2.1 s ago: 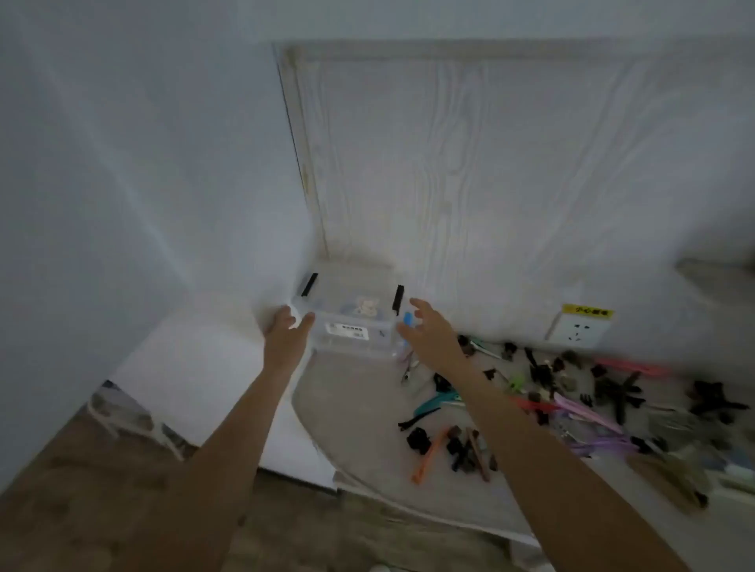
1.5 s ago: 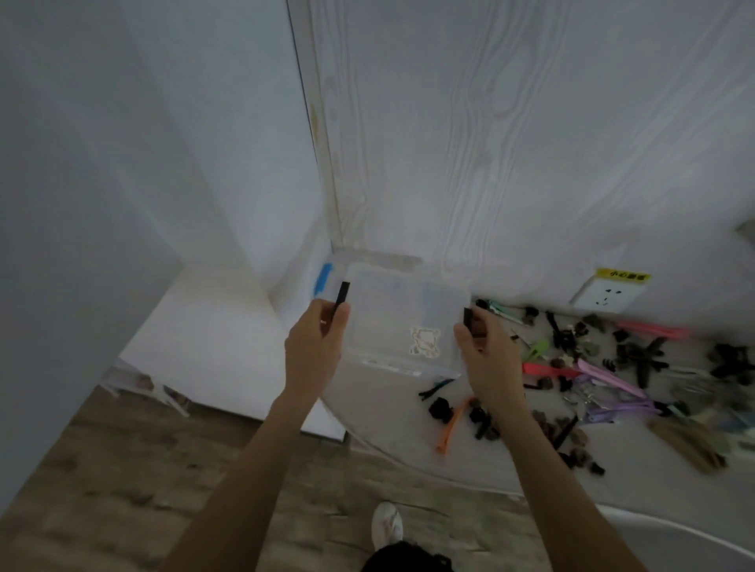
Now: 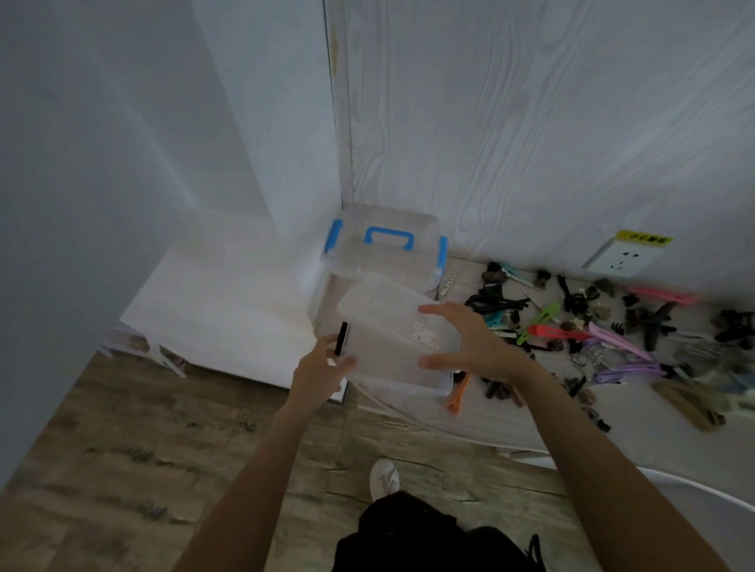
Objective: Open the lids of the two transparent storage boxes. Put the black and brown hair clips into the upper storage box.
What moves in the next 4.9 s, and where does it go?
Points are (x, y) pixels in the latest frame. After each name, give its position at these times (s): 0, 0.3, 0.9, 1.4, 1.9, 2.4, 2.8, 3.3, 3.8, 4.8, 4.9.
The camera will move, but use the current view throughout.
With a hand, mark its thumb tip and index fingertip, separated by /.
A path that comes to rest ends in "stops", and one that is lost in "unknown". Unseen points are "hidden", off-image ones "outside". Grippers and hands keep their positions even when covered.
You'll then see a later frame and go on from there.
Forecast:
clear box with black latches: (392, 354) (317, 383) (369, 335) (388, 337) stops
clear lid with bear sticker: (395, 316) (416, 316) (386, 342) stops
clear lid with blue handle: (388, 238) (388, 238) (388, 238) (388, 238) (410, 256) (410, 234) (411, 219) (408, 227) stops
clear box with blue latches: (387, 258) (387, 258) (387, 258) (387, 258) (410, 274) (405, 265) (407, 267) (393, 265) stops
bunch of small black and brown clips: (501, 389) (501, 389) (501, 389) (501, 389) (501, 389) (501, 389) (501, 389) (501, 389) (501, 389) (551, 367) (568, 362)
left hand: (352, 350)/(340, 338) (266, 380)/(264, 359) (321, 343)/(306, 331) (354, 292)/(341, 268) (352, 257)/(347, 265) (344, 264)/(347, 259) (358, 271)/(347, 259) (356, 294)/(338, 265) (364, 316)/(343, 287) (554, 379)/(528, 342) (575, 375)/(550, 336)
right hand: (416, 362)/(415, 308) (439, 366)/(436, 312) (448, 346)/(440, 331) (434, 270)/(451, 243) (475, 264)/(479, 250) (444, 254)/(441, 243) (443, 201)/(438, 196) (439, 293)/(452, 264) (454, 291)/(464, 268) (560, 382)/(568, 362) (575, 378)/(581, 357)

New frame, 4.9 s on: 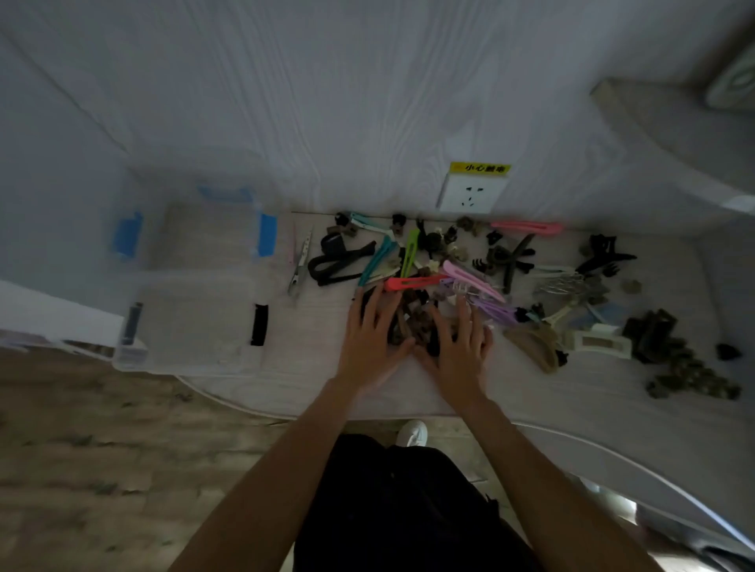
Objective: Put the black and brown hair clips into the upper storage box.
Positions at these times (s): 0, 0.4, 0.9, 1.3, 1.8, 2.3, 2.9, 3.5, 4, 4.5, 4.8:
large black claw clip: (339, 259) (339, 259) (396, 247) (394, 244) (390, 243) (369, 285) (202, 218) (223, 251) (217, 248) stops
brown toothed claw clip: (511, 259) (511, 259) (511, 259) (511, 259) (520, 243) (506, 256) (320, 234) (235, 217) (240, 238) stops
long light pink plastic clip: (473, 281) (467, 269) (459, 268) (463, 283) stops
long teal plastic clip: (376, 261) (376, 261) (403, 260) stops
long lime green plastic clip: (409, 252) (409, 252) (428, 256) stops
left hand: (414, 336)/(395, 294) (337, 264)/(305, 250) (409, 271)/(380, 247) (399, 243)/(386, 221) (402, 249)/(387, 226) (370, 281)/(364, 269) (197, 219)/(185, 202) (181, 232)/(186, 215) (242, 207)/(257, 198) (489, 319)/(500, 294) (553, 356)/(565, 320)
right hand: (414, 339)/(434, 311) (464, 288)/(467, 266) (445, 267)/(459, 253) (424, 294)/(409, 275) (491, 265)/(508, 224) (495, 264)/(504, 243) (302, 218)/(312, 213) (220, 213)/(222, 193) (330, 250)/(325, 240) (561, 371)/(572, 348) (611, 356)/(622, 319)

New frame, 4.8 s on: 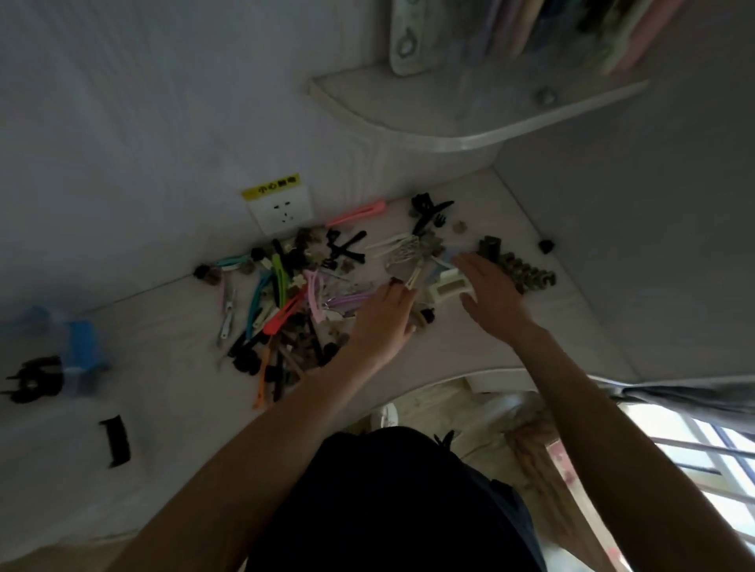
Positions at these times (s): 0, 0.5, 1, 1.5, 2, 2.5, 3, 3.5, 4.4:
tan claw clip: (407, 318) (390, 333) (59, 344) outside stops
cream rectangular claw clip: (449, 287) (459, 303) (272, 312) (1, 336) (20, 353) stops
dark brown rectangular claw clip: (488, 250) (488, 250) (488, 250) (488, 250) (488, 250) (488, 250) (488, 250) (489, 288) (400, 309)
olive-brown beaded claw clip: (526, 274) (526, 274) (526, 274) (526, 274) (526, 274) (526, 274) (514, 274) (532, 283) (472, 289)
left hand: (418, 318)/(415, 283) (383, 338)/(389, 325) (46, 347)/(19, 340) outside outside/(7, 355) (379, 317)/(381, 285) (476, 275)/(477, 236) (499, 287)/(487, 254) (400, 292)/(395, 286)
right hand: (463, 295)/(458, 260) (440, 307)/(461, 279) (261, 312)/(261, 299) outside (86, 353)/(78, 348) (457, 307)/(450, 295) (510, 293)/(514, 272) (540, 307)/(551, 273) (467, 306)/(483, 278)

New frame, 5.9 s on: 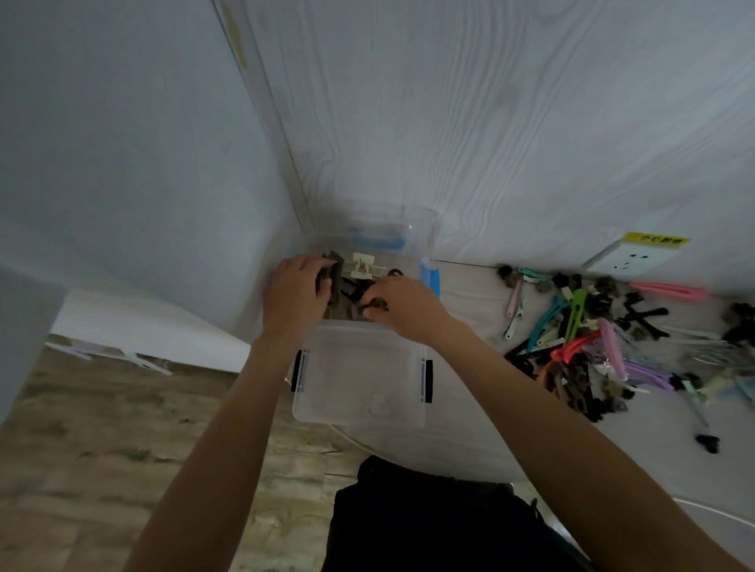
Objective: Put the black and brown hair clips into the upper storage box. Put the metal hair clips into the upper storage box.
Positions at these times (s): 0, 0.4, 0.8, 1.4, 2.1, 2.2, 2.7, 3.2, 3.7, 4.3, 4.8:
dark brown rectangular claw clip: (330, 278) (345, 277) (344, 280) (348, 282) (338, 278) stops
olive-brown beaded claw clip: (373, 304) (372, 310) (372, 315) (381, 319) stops
silver metal claw clip: (717, 356) (717, 356) (717, 356) (717, 356) (717, 356) (717, 356) (674, 365) (651, 364) (610, 327) (426, 272) (379, 277)
black looped claw clip: (741, 322) (741, 322) (741, 322) (741, 322) (741, 322) (741, 322) (741, 322) (747, 321) (685, 333) (554, 299) (434, 254)
left hand: (326, 278)/(326, 259) (341, 292)/(349, 270) (328, 287)/(340, 264) (359, 288)/(360, 269) (665, 386)/(663, 354) (668, 389)/(679, 360) (668, 367)/(670, 343) (684, 390)/(676, 346) (658, 346)/(627, 302) (448, 295)/(425, 251) (368, 286)/(370, 260)
right hand: (366, 306)/(361, 302) (391, 263)/(379, 260) (363, 288)/(361, 289) (417, 305)/(415, 289) (740, 394)/(747, 364) (725, 384)/(733, 349) outside/(749, 357) (746, 364)/(748, 331) (706, 344)/(705, 316) (560, 297)/(566, 285) (433, 268)/(439, 238)

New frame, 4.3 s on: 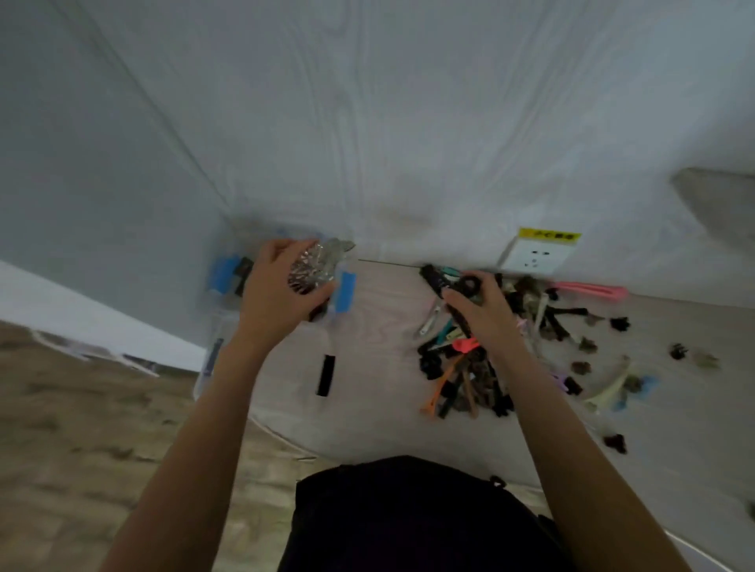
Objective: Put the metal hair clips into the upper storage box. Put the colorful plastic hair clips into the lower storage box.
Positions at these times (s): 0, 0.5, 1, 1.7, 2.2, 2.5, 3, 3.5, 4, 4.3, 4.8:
silver metal claw clip: (319, 264) (294, 273) (294, 276) (304, 286) stops
black looped claw clip: (452, 292) (336, 250) (297, 259) (309, 283) (315, 307) (323, 291) (329, 303) (321, 286) (330, 283) stops
long red plastic clip: (466, 344) (466, 344) (466, 344) (466, 344) (466, 344) (466, 344) (466, 344) (466, 344) (466, 344) (494, 340) (489, 316)
long cream plastic clip: (610, 388) (610, 388) (610, 388) (610, 388) (610, 388) (610, 388) (610, 388) (610, 388) (610, 388) (614, 381) (572, 378)
left hand: (330, 284)/(310, 243) (276, 279)/(282, 255) (285, 303)/(296, 286) (268, 299)/(253, 269) (273, 303)/(269, 273) (289, 308)/(293, 294) (288, 305)/(298, 307) (286, 293)/(295, 301) (445, 317)/(446, 297) (491, 353)/(486, 328) (478, 327)/(476, 323)
right hand: (444, 289)/(457, 278) (326, 261)/(334, 233) (314, 276)/(300, 256) (319, 275)/(314, 274) (309, 300)/(307, 299) (325, 307)/(315, 286) (333, 285)/(321, 282) (311, 282)/(322, 281) (502, 349)/(494, 335) (589, 398)/(599, 383) (571, 370)/(585, 362)

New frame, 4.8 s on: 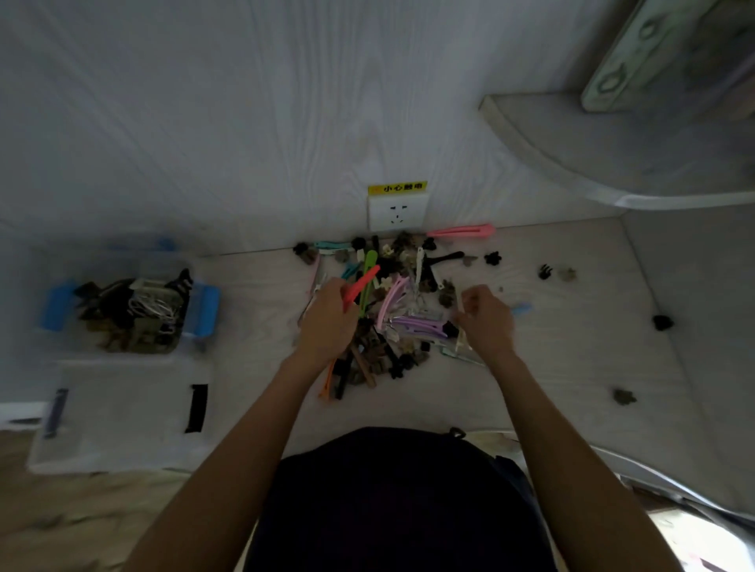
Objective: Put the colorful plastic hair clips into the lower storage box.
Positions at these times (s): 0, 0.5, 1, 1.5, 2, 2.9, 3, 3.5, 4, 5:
long red plastic clip: (361, 284) (380, 282) (312, 330) (320, 339) (260, 334) (174, 382) (156, 374) stops
long light pink plastic clip: (390, 301) (392, 287) (319, 334) (320, 353) (261, 340) (151, 401) (146, 412) stops
long orange plastic clip: (328, 380) (328, 380) (328, 380) (327, 363) (274, 339) (151, 420) stops
long cream plastic clip: (460, 321) (422, 308) (417, 319) (367, 355) (365, 338) (175, 346) (156, 358) (124, 384) (160, 386) (160, 386)
long purple plastic clip: (419, 326) (414, 324) (410, 330) (355, 352) (357, 341) (164, 350) (154, 364) (155, 405) stops
long teal plastic clip: (349, 271) (349, 271) (349, 271) (349, 271) (349, 271) (349, 271) (349, 271) (349, 271) (349, 271) (328, 270)
long lime green plastic clip: (369, 269) (369, 269) (369, 269) (369, 269) (369, 269) (369, 269) (369, 269) (369, 269) (369, 269) (371, 300)
left hand: (353, 298)/(351, 295) (392, 299)/(375, 288) (332, 356)/(304, 348) (325, 360)/(305, 355) (255, 358)/(249, 353) (124, 403)/(127, 378) (72, 406)/(88, 383) (59, 421)/(59, 395) (260, 354)/(267, 330) (322, 282)/(317, 271)
right hand: (455, 315)/(466, 303) (427, 323)/(427, 304) (428, 323)/(432, 310) (364, 358)/(373, 357) (357, 348)/(373, 345) (136, 374)/(154, 365) (118, 381)/(137, 371) (113, 399)/(102, 381) (363, 360)/(361, 347) (390, 297)/(375, 287)

